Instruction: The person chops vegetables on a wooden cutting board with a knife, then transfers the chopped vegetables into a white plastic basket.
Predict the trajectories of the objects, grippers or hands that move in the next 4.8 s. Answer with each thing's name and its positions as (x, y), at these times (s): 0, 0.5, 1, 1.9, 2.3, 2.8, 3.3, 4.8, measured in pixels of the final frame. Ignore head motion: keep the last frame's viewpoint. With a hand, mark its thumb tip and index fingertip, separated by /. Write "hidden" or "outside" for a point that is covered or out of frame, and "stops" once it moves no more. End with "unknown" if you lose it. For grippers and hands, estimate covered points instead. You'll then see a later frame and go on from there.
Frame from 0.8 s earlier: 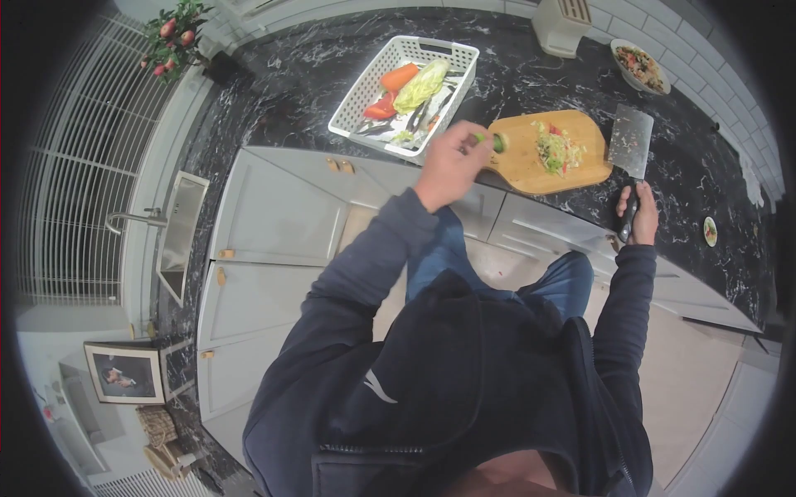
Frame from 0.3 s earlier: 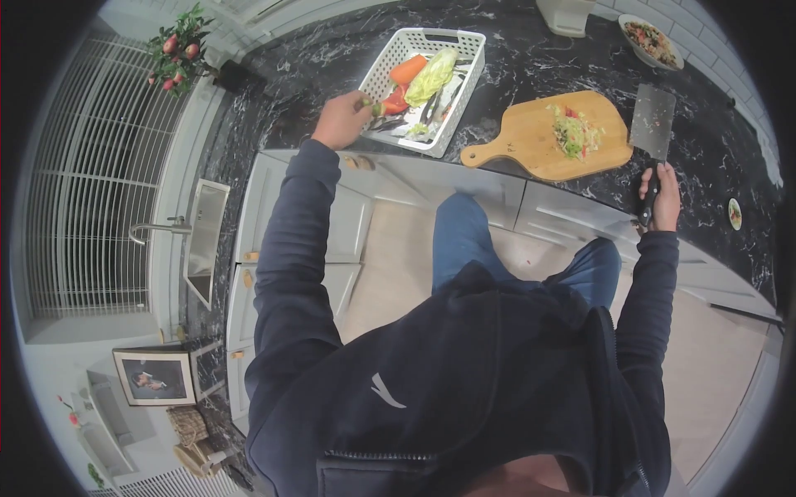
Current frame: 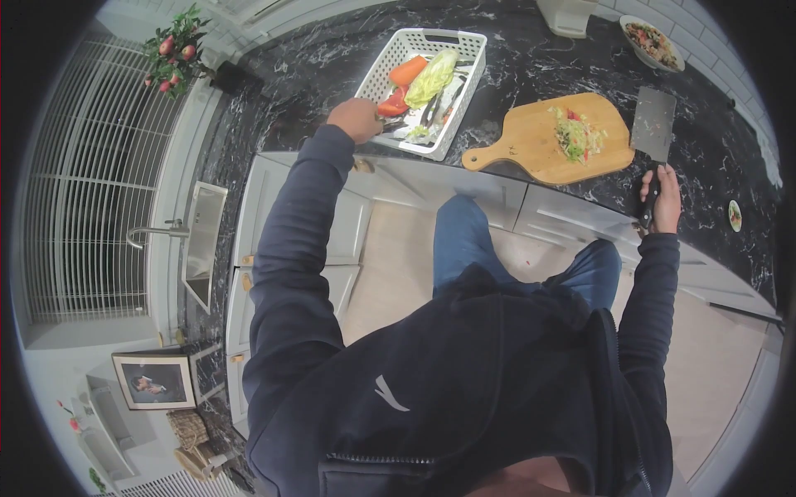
green cucumber piece: (386, 117) (402, 126) (402, 126) (402, 126) hidden hidden hidden hidden
pale green lettuce head: (432, 80) (432, 80) (423, 74) (429, 120) stops
left hand: (378, 123)/(370, 124) (414, 88)/(405, 92) (426, 63)/(407, 68) (429, 94)/(414, 97) (435, 64)/(436, 67) (438, 65)/(433, 73) (436, 62)/(440, 71) (440, 69)/(436, 78)

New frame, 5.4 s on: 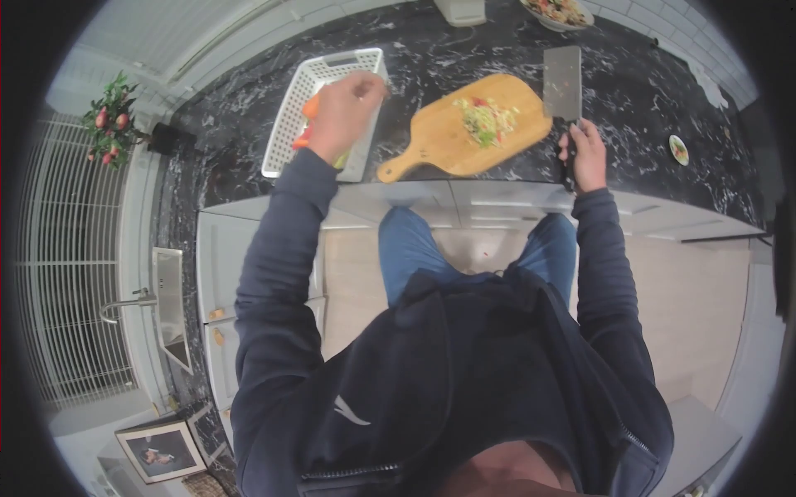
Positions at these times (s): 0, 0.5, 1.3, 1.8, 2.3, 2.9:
cleaver with black handle: (563, 99) (469, 120) (442, 117) (446, 126) stops
thin dark vegetable strip: (384, 88) (441, 145) stops
left hand: (377, 88)/(386, 94) (435, 148)/(441, 147) stops
right hand: (573, 127)/(568, 125) (504, 162)/(494, 141) (478, 150)/(470, 131) (476, 158)/(472, 141) (476, 165)/(472, 147) (476, 168)/(472, 149)

